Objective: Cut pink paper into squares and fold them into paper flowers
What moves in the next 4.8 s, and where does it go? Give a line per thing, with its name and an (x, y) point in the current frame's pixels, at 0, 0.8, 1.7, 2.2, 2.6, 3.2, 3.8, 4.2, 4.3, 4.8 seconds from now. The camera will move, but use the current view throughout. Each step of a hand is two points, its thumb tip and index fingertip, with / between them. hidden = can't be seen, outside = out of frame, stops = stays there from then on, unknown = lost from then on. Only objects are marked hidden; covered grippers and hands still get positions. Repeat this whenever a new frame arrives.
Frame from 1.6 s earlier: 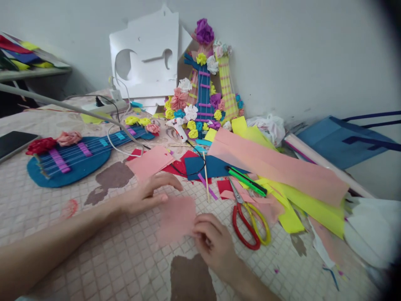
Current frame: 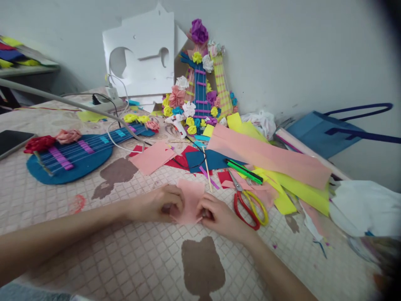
small pink paper square: (190, 201) (193, 191) (193, 197) (192, 195) (191, 199) (192, 195) (191, 194) (191, 201) (191, 201) (193, 196)
left hand: (177, 221)/(181, 218) (184, 206)/(183, 209) (183, 206)/(182, 206) (184, 204)/(182, 205) (179, 214)/(179, 214) (181, 206)/(180, 205) (181, 204)/(181, 204) (181, 217)/(181, 217) (180, 216)/(178, 217) (184, 207)/(180, 207)
right hand: (204, 220)/(199, 219) (204, 207)/(199, 209) (198, 210)/(199, 212) (197, 206)/(198, 209) (205, 217)/(197, 217) (197, 207)/(198, 211) (195, 207)/(196, 210) (205, 219)/(197, 220) (204, 217)/(199, 219) (198, 209)/(198, 213)

